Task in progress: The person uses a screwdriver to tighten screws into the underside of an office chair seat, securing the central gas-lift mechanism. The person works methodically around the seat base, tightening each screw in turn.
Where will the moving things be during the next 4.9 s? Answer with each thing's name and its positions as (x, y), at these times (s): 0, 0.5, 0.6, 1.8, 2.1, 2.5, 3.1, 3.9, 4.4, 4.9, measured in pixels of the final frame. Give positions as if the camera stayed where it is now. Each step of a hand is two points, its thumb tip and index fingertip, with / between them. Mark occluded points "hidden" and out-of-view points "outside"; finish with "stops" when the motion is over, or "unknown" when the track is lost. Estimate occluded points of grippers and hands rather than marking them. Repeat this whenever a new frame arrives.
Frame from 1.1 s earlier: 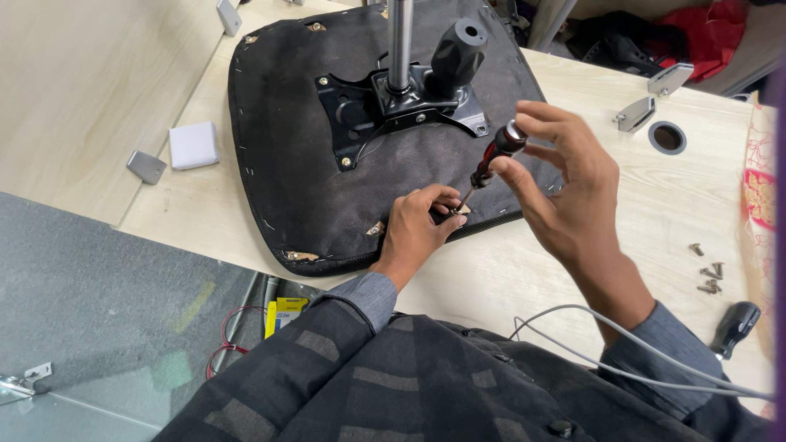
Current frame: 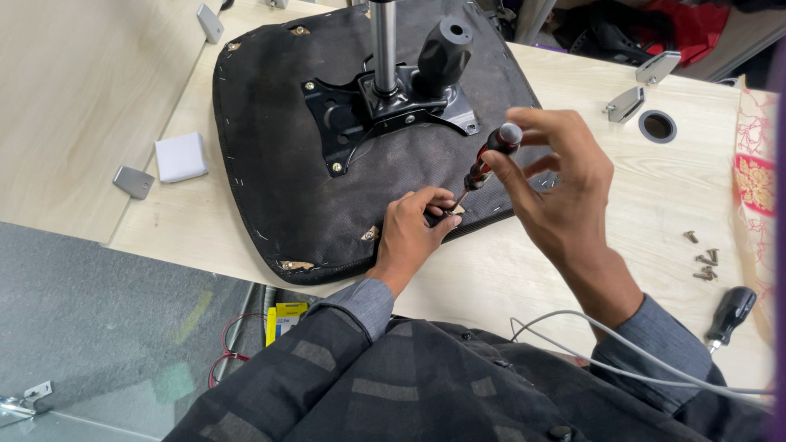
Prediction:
red and black screwdriver: (486, 162) (481, 160) (475, 160) (484, 164) (486, 169) (482, 172) (473, 166) stops
right hand: (487, 154)/(508, 118) (484, 154)/(500, 124) (494, 156)/(499, 131) (510, 154)/(497, 126) (503, 139)/(522, 135) (509, 154)/(503, 125) (482, 154)/(503, 132) (489, 151)/(488, 118) (476, 154)/(499, 135) (480, 156)/(495, 125)

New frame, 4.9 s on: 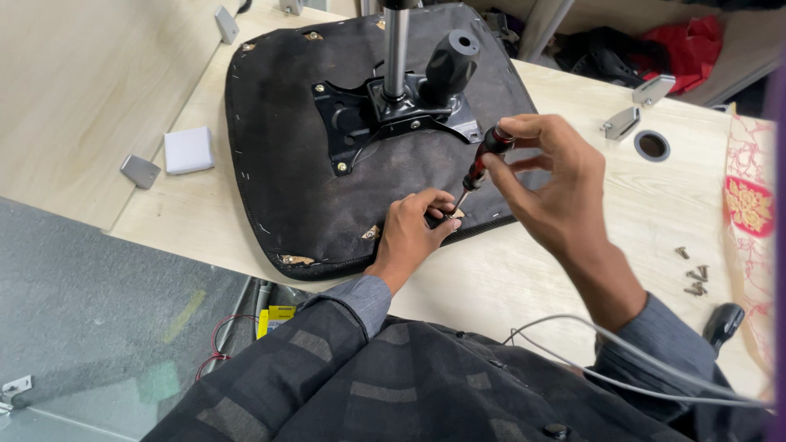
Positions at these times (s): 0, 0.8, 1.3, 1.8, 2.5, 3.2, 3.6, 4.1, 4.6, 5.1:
right hand: (486, 155)/(502, 126) (489, 161)/(491, 111) (489, 162)/(491, 118) (485, 168)/(502, 135) (502, 168)/(510, 128) (488, 171)/(497, 126) (484, 177)/(496, 124) (480, 172)/(505, 128) (473, 175)/(493, 121) (481, 173)/(503, 112)

